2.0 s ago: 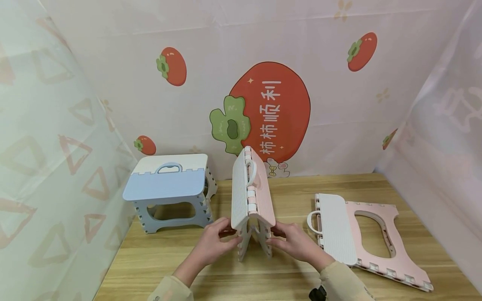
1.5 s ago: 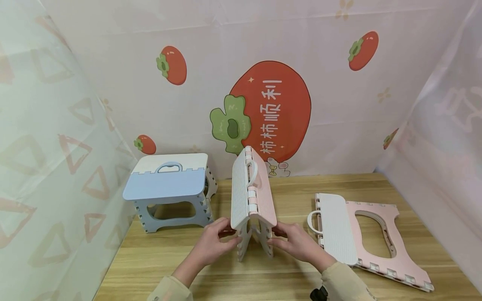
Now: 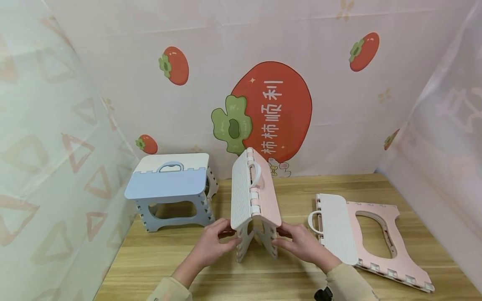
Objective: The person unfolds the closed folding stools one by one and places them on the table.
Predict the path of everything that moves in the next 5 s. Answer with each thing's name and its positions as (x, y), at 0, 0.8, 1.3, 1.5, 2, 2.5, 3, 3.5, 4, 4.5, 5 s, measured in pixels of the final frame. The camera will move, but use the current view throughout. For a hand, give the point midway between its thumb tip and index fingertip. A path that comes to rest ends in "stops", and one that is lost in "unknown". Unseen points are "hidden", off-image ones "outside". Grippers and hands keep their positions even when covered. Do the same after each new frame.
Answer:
pink and white folding stool: (255, 201) (256, 203) (257, 202) (257, 202) (257, 202) (258, 202) (259, 203) (260, 203) (261, 204) (262, 204) (266, 204)
right hand: (267, 234) (269, 234) (270, 234) (270, 234) (270, 233) (272, 234) (274, 234) (276, 234) (278, 234) (280, 234) (285, 233)

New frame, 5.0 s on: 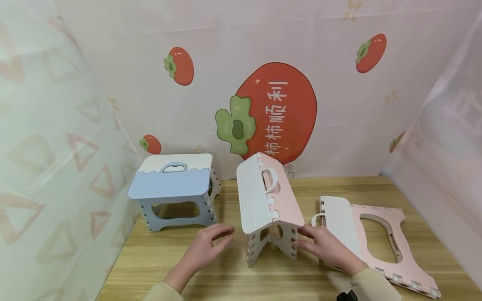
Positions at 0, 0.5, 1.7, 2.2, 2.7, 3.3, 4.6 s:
left hand: (230, 236) (222, 214) (251, 193) (255, 194) (255, 194) unknown
right hand: (289, 236) (303, 215) (284, 192) (273, 190) (273, 191) (274, 193) (276, 196)

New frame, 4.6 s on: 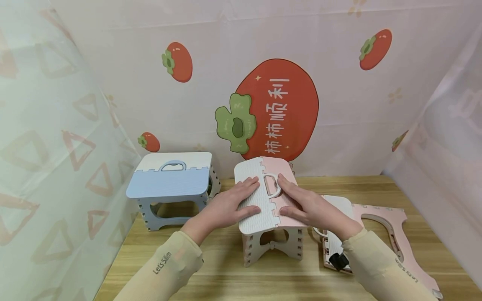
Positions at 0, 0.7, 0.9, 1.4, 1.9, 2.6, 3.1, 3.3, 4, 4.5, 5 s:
right hand: (276, 196) (276, 197) (276, 197) (275, 198) (274, 200) (272, 201) (272, 201) (272, 201) (264, 210) (256, 221) (258, 222)

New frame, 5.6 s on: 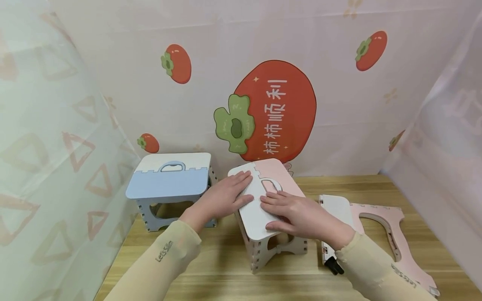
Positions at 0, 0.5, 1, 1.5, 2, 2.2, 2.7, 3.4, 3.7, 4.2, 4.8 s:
pink and white folding stool: (270, 208) (271, 207) (269, 207) (267, 207) (266, 207) (265, 207) (262, 203) (259, 199) (258, 196) (257, 193) (256, 191)
left hand: (248, 188) (247, 193) (245, 197) (243, 201) (242, 203) (242, 203) (240, 203) (240, 199) (239, 197) stops
right hand: (259, 218) (266, 212) (265, 214) (265, 218) (267, 215) (268, 214) (270, 211) (270, 205) (271, 201) (271, 198) (270, 195)

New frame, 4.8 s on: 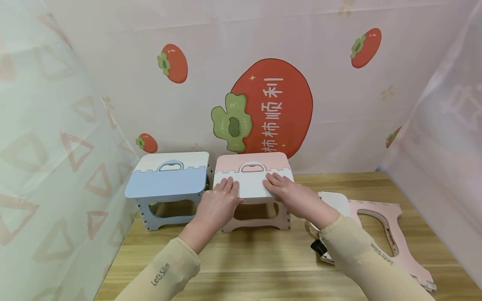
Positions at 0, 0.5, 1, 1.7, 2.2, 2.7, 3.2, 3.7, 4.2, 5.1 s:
left hand: (236, 192) (234, 189) (233, 186) (232, 183) (232, 183) (233, 183) (232, 185) (233, 191) (238, 201) (253, 219)
right hand: (267, 192) (265, 189) (263, 185) (261, 182) (261, 182) (261, 185) (284, 193) (304, 204) (321, 222) (319, 250)

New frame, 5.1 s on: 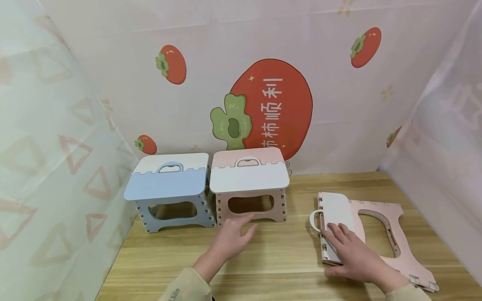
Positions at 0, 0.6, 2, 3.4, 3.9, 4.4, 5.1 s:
pink and white folding stool: (364, 237) (364, 237) (365, 237) (353, 244) (345, 246) (341, 245) (340, 246)
left hand: (253, 220) (266, 222) (298, 217) (295, 225) (294, 232) (292, 235) (291, 236)
right hand: (320, 252) (321, 249) (324, 250) (319, 265) (322, 270) (340, 267) (349, 276)

